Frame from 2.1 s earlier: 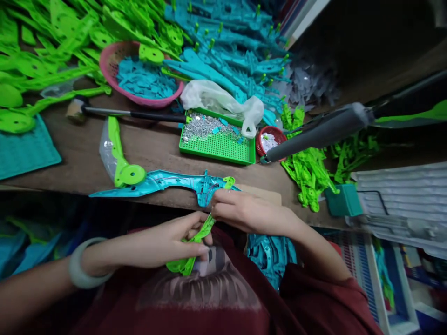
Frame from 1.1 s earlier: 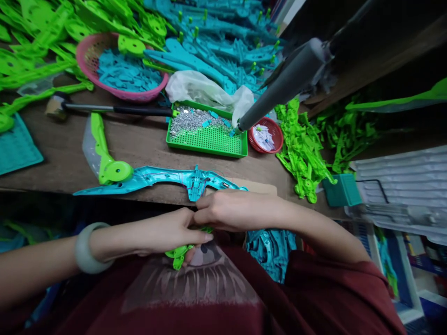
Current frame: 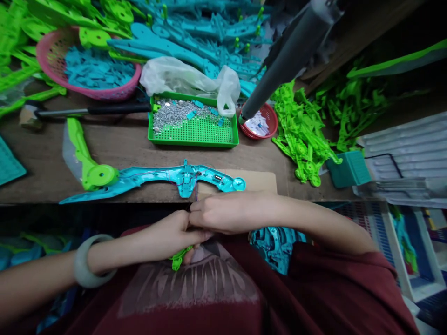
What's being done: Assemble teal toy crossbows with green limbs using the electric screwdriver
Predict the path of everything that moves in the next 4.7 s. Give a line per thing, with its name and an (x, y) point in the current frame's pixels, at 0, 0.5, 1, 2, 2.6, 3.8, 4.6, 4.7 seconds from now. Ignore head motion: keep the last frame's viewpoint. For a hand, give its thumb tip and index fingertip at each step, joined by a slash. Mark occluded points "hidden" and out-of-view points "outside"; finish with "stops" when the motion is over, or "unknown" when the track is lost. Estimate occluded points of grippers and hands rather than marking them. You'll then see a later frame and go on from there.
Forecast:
green limb half with open ribbed side: (182, 254) (201, 221) (198, 222) (181, 246) (197, 179) (195, 173) (204, 178) (207, 174)
left hand: (216, 235)/(193, 258) (219, 230)/(217, 227) (215, 232)/(215, 231) (211, 226)/(201, 240) (207, 188)/(208, 191) (206, 190)/(201, 201) (206, 190)/(202, 202) (208, 184)/(203, 205)
right hand: (204, 227)/(204, 231) (204, 215)/(206, 216) (207, 216)/(207, 215) (203, 217)/(203, 217) (226, 170)/(232, 173) (210, 188)/(201, 183) (220, 170)/(212, 176) (219, 173)/(210, 178)

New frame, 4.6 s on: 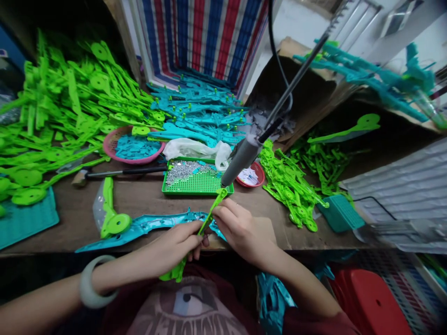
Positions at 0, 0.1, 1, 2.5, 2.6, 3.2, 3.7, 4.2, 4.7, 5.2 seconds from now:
green limb half with open ribbed side: (205, 224) (209, 221) (215, 230) (300, 241) (286, 237) (251, 227) (252, 223) (249, 223) stops
left hand: (207, 236)/(203, 248) (209, 230)/(204, 251) (215, 236)/(212, 254) (242, 223)/(231, 187) (262, 235)/(257, 208) (233, 240)/(235, 241) (234, 250)/(241, 252) (228, 233)/(226, 241) (234, 232)/(228, 239) (233, 229)/(228, 239)
right hand: (218, 218)/(212, 222) (217, 220)/(211, 224) (220, 226)/(217, 227) (292, 245)/(301, 245) unknown

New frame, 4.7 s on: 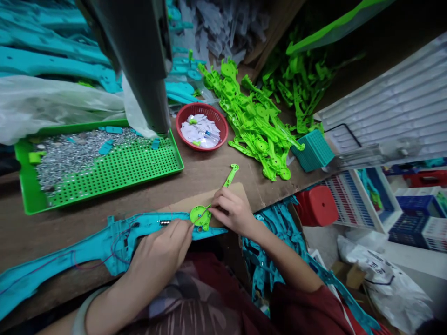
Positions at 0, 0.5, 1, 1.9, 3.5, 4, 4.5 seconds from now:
green limb half with open ribbed side: (215, 200) (213, 200) (212, 198) (212, 198) (205, 200) stops
translucent plastic blade: hidden hidden hidden hidden hidden (251, 10) (275, 199)
left hand: (190, 229)/(187, 237) (188, 227)/(185, 238) (173, 227)/(177, 233) (176, 221)/(174, 229) (175, 238)/(176, 223) stops
right hand: (211, 209)/(212, 211) (207, 207)/(210, 210) (210, 207)/(212, 208) (195, 232)/(191, 220) unknown

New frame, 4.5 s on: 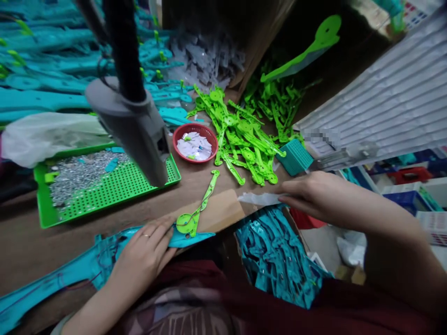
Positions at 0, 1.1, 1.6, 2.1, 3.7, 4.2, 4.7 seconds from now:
translucent plastic blade: (260, 199) (227, 255) (228, 254) (251, 186) (208, 206) stops
right hand: (271, 197)/(273, 198) (209, 220)/(206, 219) (209, 218)/(205, 216) (222, 189)/(226, 186) (260, 124)/(258, 124) (265, 102)/(270, 97) (225, 211)/(230, 198)

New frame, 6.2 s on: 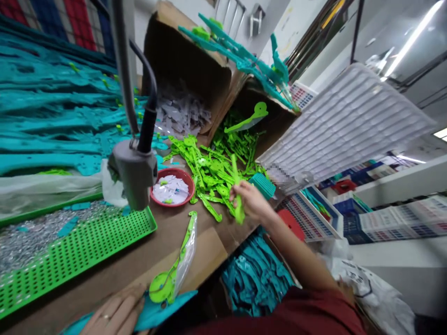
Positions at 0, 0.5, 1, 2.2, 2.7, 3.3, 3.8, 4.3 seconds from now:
green limb cover with smooth disc: (237, 189) (212, 229) (182, 252) (180, 258) (180, 258) (181, 260) (180, 256) (178, 261)
right hand: (231, 185)/(229, 189) (212, 268)/(203, 250) (176, 304)/(168, 281) (159, 311)/(163, 285) (158, 312)/(163, 288) (217, 215)/(218, 237) (192, 199)/(197, 220) (183, 276)/(174, 266)

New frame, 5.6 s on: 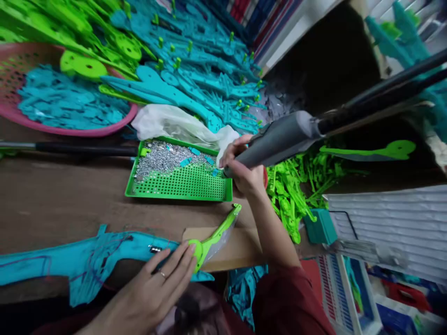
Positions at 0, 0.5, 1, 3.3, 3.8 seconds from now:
gray electric screwdriver: (276, 142) (257, 151) (334, 212) (256, 148) (259, 145)
left hand: (179, 284)/(199, 260) (183, 282)/(201, 258) (173, 289)/(193, 264) (189, 266)/(195, 252) (183, 274)/(202, 254)
right hand: (229, 164)/(235, 145) (221, 151)/(230, 145) (279, 188)/(289, 178) (232, 147)/(236, 141) (231, 145)/(237, 142)

